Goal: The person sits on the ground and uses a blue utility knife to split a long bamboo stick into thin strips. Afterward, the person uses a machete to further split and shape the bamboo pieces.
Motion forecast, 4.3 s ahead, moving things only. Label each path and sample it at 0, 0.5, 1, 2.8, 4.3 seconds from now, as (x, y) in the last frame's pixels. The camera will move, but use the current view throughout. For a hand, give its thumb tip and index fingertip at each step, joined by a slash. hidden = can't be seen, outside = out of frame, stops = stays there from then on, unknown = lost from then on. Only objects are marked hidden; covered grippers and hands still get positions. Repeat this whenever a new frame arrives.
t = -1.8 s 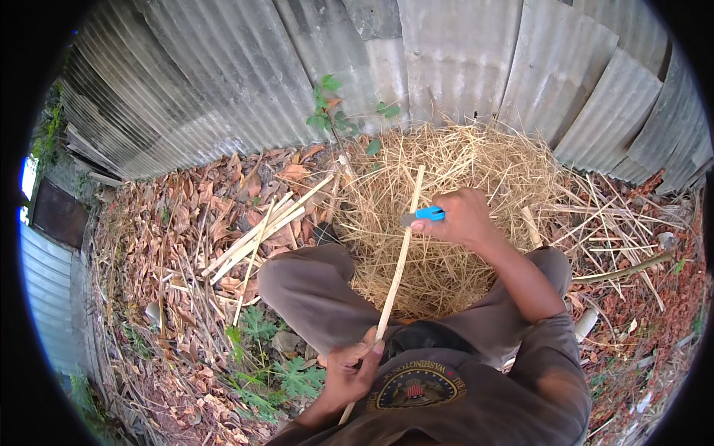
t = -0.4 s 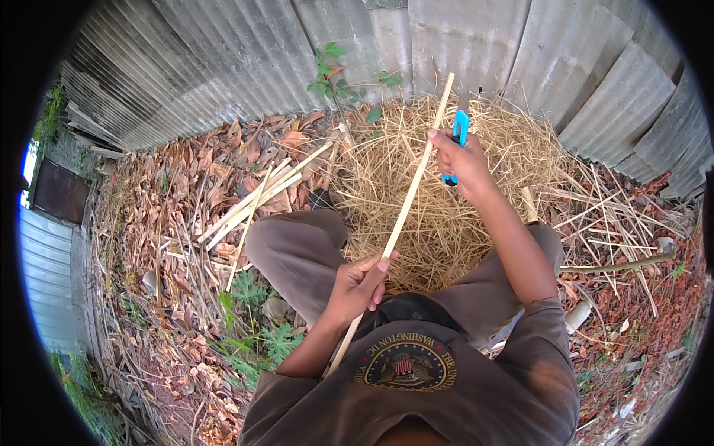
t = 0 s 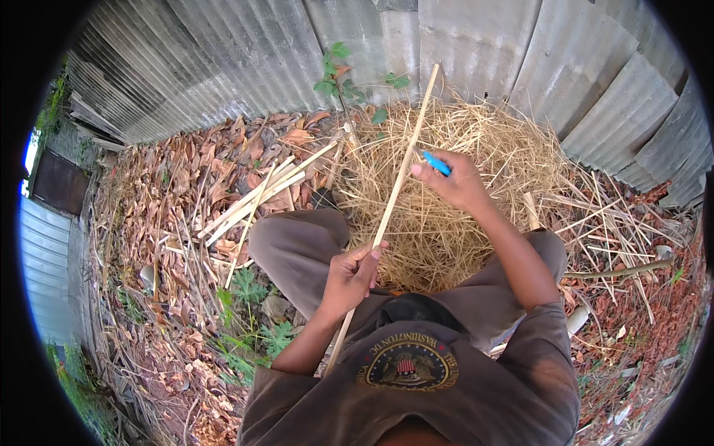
blue utility knife: (437, 164) (404, 213) (435, 144) (396, 226) (406, 197)
left hand: (377, 250)/(386, 244) (378, 254)/(383, 240) (386, 274)/(390, 261) (367, 272)/(376, 259) (367, 276)/(368, 272)
right hand: (412, 171)/(434, 178) (387, 229)/(424, 213) (427, 141)/(459, 153) (386, 237)/(422, 216) (388, 217)/(425, 195)

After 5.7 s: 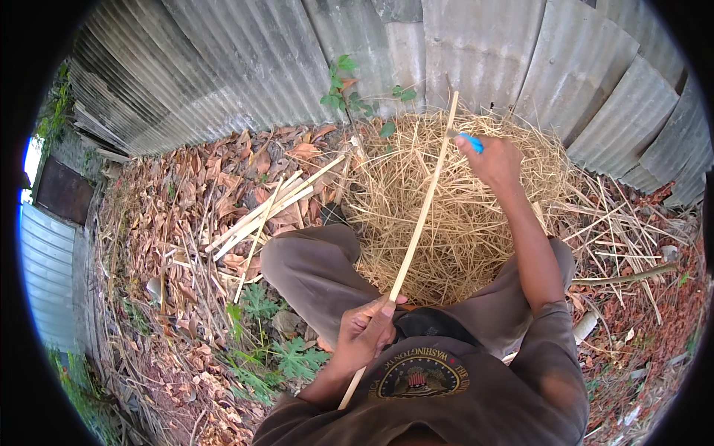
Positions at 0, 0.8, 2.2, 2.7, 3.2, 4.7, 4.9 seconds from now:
long thin bamboo strip: (411, 250) (384, 239) (389, 259) (389, 242) (385, 240) (389, 240) (403, 251)
blue utility knife: (471, 142) (405, 235) (430, 174) (410, 236) (416, 208) (412, 221) (437, 180)
left hand: (386, 304)/(403, 295) (372, 287)/(385, 277) (383, 303)/(392, 291) (376, 299)/(381, 284) (380, 288)/(381, 269) (379, 302)/(381, 292) (387, 301)/(389, 287)
right hand: (453, 142)/(479, 164) (391, 261)/(427, 234) (423, 175)/(455, 183) (393, 259)/(429, 236) (399, 227)/(435, 208) (393, 244)/(431, 224) (411, 206)/(449, 195)

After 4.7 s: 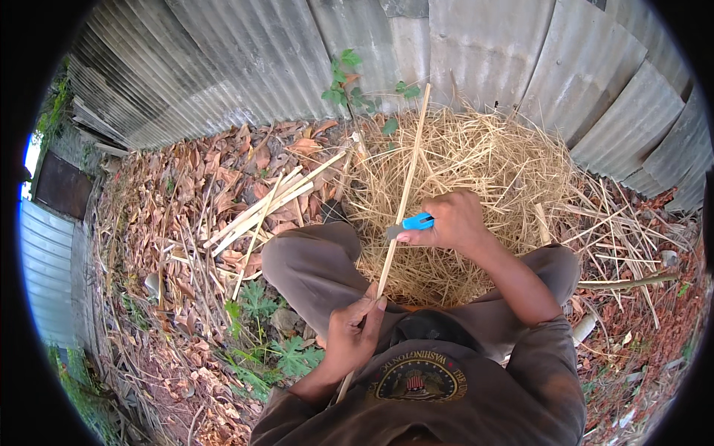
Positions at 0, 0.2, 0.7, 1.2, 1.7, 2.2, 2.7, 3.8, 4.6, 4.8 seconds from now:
long thin bamboo strip: (393, 243) (407, 255) (395, 236) (415, 229) (416, 241) (354, 204) (317, 117) (281, 149) (441, 186) (420, 200)
blue utility knife: (416, 223) (443, 181) (525, 143) (446, 184) (455, 174) (481, 166) (471, 189) (475, 187) (519, 147) (494, 157)
left hand: (381, 306)/(383, 295) (389, 306)/(392, 290) (372, 303)/(380, 284) (394, 286)/(405, 270) (396, 298)/(408, 283) (353, 241)/(364, 223) (320, 113)/(323, 101) (390, 178)/(387, 158) (360, 248)/(365, 265) (395, 258)/(405, 272)
right hand: (397, 247)/(436, 226) (416, 208)/(454, 197) (507, 127)/(521, 156) (421, 212)/(458, 202) (440, 178)/(471, 175) (468, 158)/(487, 179) (449, 194)/(464, 197) (456, 197)/(462, 201) (506, 147)/(513, 128) (472, 166)/(489, 156)

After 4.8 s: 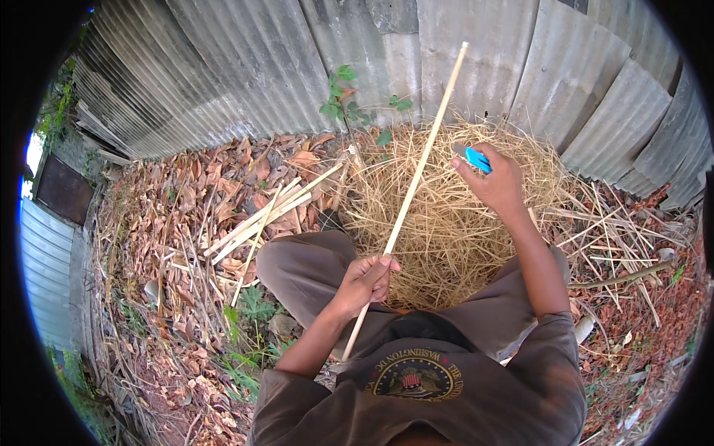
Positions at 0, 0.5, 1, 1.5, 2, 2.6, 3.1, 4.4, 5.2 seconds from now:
long thin bamboo strip: (408, 201) (412, 212) (410, 216) (409, 219) (410, 221) (405, 223) (418, 240) (429, 245) (417, 248)
blue utility knife: (477, 159) (428, 204) (434, 178) (424, 220) (413, 234) (436, 181) (495, 132) (519, 163) hidden
left hand: (386, 256)/(396, 269) (401, 255)/(400, 273) (403, 272)/(399, 285) (391, 279)/(391, 281) (390, 273)/(401, 285) (392, 259)/(399, 274) (382, 299)/(384, 317) (360, 317)/(363, 335) (347, 327)/(350, 343)
right hand: (457, 168)/(473, 159) (413, 219)/(448, 213) (430, 178)/(461, 181) (409, 236)/(444, 217) (401, 243)/(435, 227) (415, 201)/(450, 198) (479, 127)/(500, 147) (509, 163)/(525, 170) (554, 151)/(562, 174)

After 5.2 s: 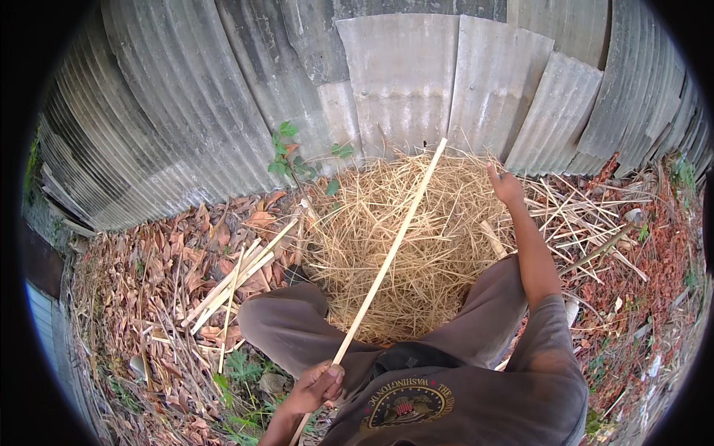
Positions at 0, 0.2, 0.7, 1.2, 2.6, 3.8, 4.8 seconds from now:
long thin bamboo strip: (376, 285) (377, 282) (477, 163) hidden hidden hidden hidden
wider bamboo strip with a knot: (229, 309) (229, 309) hidden hidden (243, 321) (284, 229) (317, 221)
left hand: (331, 371)/(338, 385) (337, 358)/(343, 373) (443, 196)/(436, 194) (531, 207)/(526, 189) (241, 322)/(239, 321) (318, 226)/(316, 227) (337, 229)/(330, 225)
right hand: (488, 161)/(502, 179) (476, 177)/(492, 197) (491, 200)/(513, 221) (506, 220)/(517, 231) (476, 326)/(482, 335) (481, 362)/(484, 367) (479, 369)/(488, 372)

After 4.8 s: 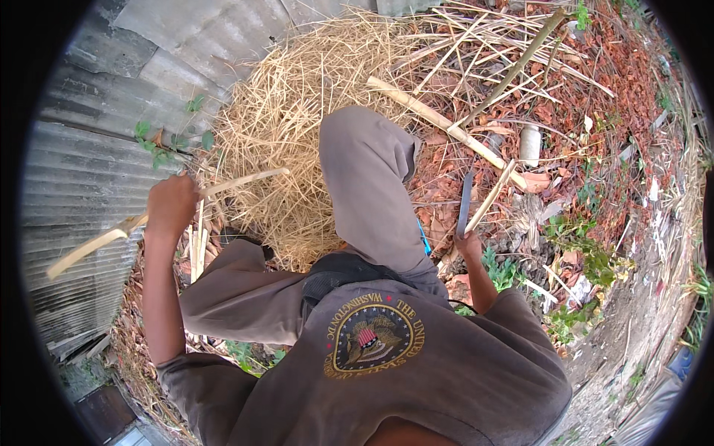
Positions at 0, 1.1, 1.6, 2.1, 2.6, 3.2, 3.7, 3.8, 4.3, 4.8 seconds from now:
wider bamboo strip with a knot: (162, 210) (152, 203) (141, 240) (198, 323) (249, 316) (110, 311) (135, 201) (134, 197) (140, 199) (146, 187)
machete with a long dark blade: (464, 207) (474, 187) (316, 107) (327, 166) (323, 170) (322, 166) (324, 164) (310, 158) (296, 170) (332, 170)
left hand: (194, 194)/(188, 195) (117, 225)/(110, 209) (97, 246)/(94, 234) (83, 325)/(87, 305) (272, 409)/(235, 376) (83, 346)/(96, 313) (81, 222)/(114, 199) (85, 220)/(116, 198) (86, 235)/(111, 201) (87, 225)/(112, 193)
right hand: (455, 235)/(467, 235) (477, 212)/(481, 216) (354, 177)/(357, 172) (349, 199)/(351, 197) (349, 202)/(350, 199) (349, 198)/(352, 198) (345, 198)/(351, 195) (336, 199)/(342, 198) (322, 207)/(331, 211) (344, 201)/(351, 204)

